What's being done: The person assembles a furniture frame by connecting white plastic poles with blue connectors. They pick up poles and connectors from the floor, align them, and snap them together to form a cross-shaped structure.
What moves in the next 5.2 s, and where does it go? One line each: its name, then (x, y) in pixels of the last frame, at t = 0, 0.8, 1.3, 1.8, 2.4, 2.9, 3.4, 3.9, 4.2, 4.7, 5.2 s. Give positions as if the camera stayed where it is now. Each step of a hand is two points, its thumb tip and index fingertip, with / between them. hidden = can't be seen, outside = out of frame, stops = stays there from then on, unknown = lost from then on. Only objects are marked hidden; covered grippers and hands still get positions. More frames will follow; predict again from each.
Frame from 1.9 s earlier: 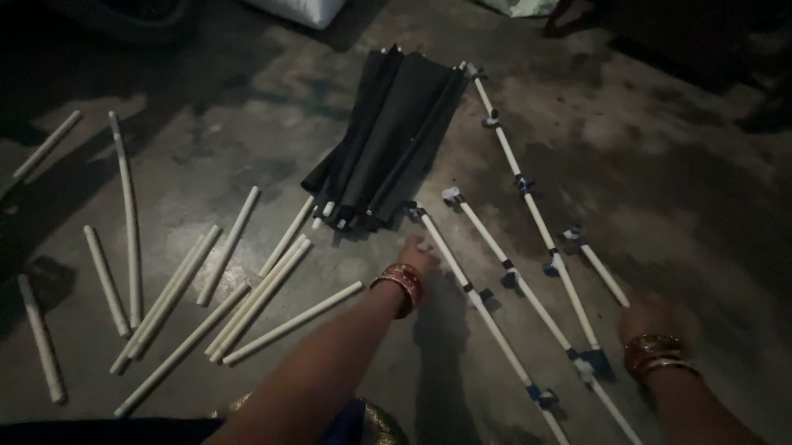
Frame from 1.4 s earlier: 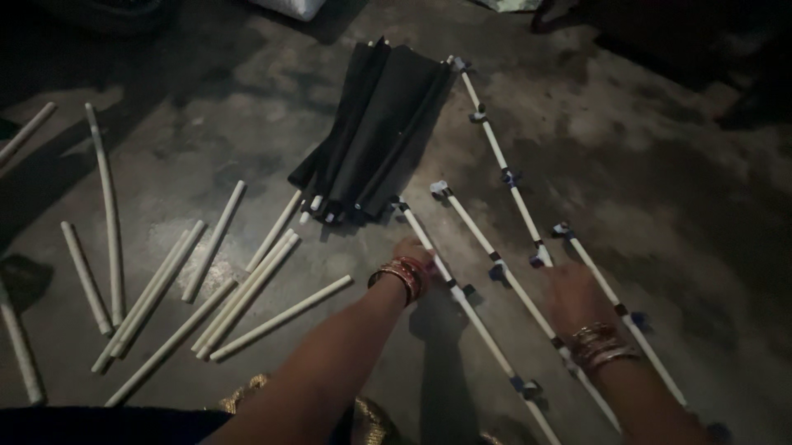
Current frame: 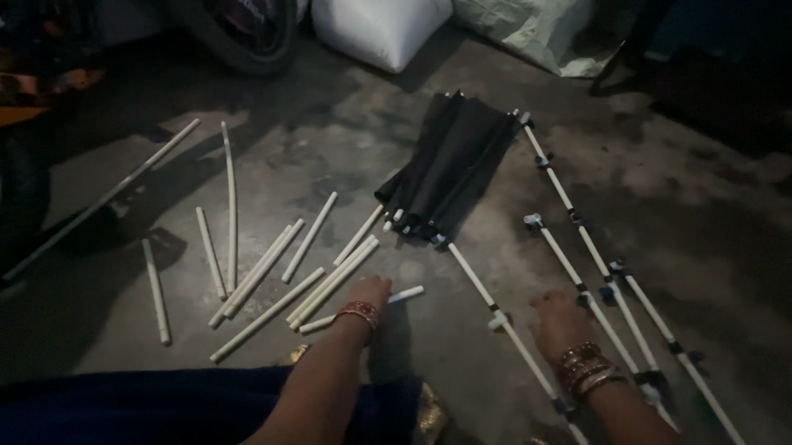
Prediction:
short white plastic pole: (363, 309) (507, 288) (421, 237) (411, 231) (410, 229) (418, 233) (444, 226) (427, 231) (427, 231) (438, 232) (439, 236)
left hand: (386, 290)/(387, 288) (470, 288)/(474, 282) (404, 250)/(408, 243) (403, 245)/(401, 235) (402, 243)/(399, 234) (410, 248)/(412, 236) (433, 240)/(439, 229) (425, 241)/(426, 229) (422, 240)/(425, 226) (439, 244)/(435, 235) (447, 243)/(435, 240)
right hand: (531, 326)/(533, 304) (564, 301)/(564, 293) (587, 340)/(595, 327) (513, 335)/(525, 314) (512, 328)/(506, 326) (500, 333)/(503, 315) (495, 343)/(487, 332) (495, 347)/(492, 335) (500, 345)/(506, 328) (500, 344)/(496, 326) (498, 341)/(499, 331)

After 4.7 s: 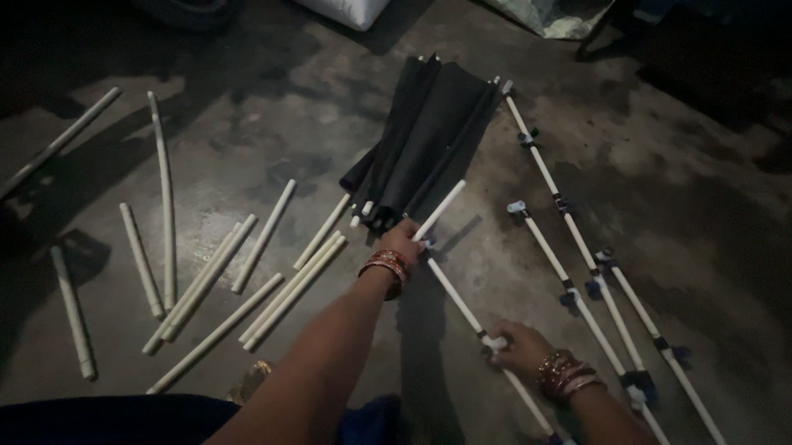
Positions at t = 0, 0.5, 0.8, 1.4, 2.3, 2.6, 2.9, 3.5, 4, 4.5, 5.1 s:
short white plastic pole: (423, 230) (424, 233) (425, 229) (427, 226) (422, 221) (431, 220) (446, 215) (487, 205) (481, 209) (483, 229) (486, 234)
long white pole with connectors: (507, 371) (504, 369) (509, 367) (506, 366) (510, 362) (509, 353) stops
left hand: (424, 244)/(420, 232) (433, 242)/(419, 237) (433, 243)/(424, 235) (440, 242)/(428, 235) (421, 226)/(421, 218) (432, 228)/(443, 209) (448, 213)/(461, 203) (494, 211)/(492, 207) (479, 217)/(484, 203) (475, 236)/(489, 221) (480, 242)/(490, 226)
right hand: (492, 357)/(487, 336) (490, 355)/(491, 343) (478, 347)/(487, 332) (481, 342)/(486, 336) (483, 342)/(489, 326) (522, 284)/(531, 268) (537, 247)/(540, 229) (514, 244)/(511, 249) (529, 261)/(527, 240) (554, 259)/(549, 233) (560, 256)/(554, 228)

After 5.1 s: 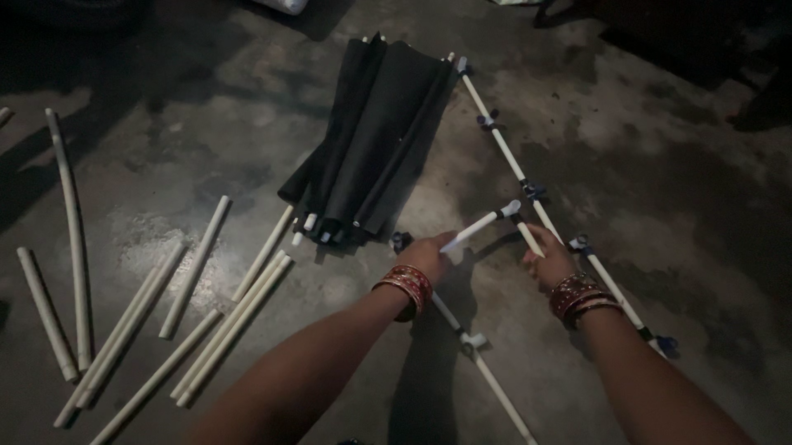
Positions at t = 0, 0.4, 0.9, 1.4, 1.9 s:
short white plastic pole: (449, 245) (451, 246) (467, 249) (468, 244) (489, 244)
long white pole with connectors: (590, 325) (582, 333) (588, 336) (588, 335) (607, 327)
left hand: (442, 256)/(453, 235) (446, 251)/(458, 237) (459, 257)/(474, 238) (460, 256)/(474, 241) (405, 253)/(395, 234)
right hand: (536, 259)/(527, 227) (526, 255)/(524, 227) (529, 223)/(524, 217) (528, 227)/(526, 223) (565, 224)/(564, 222)

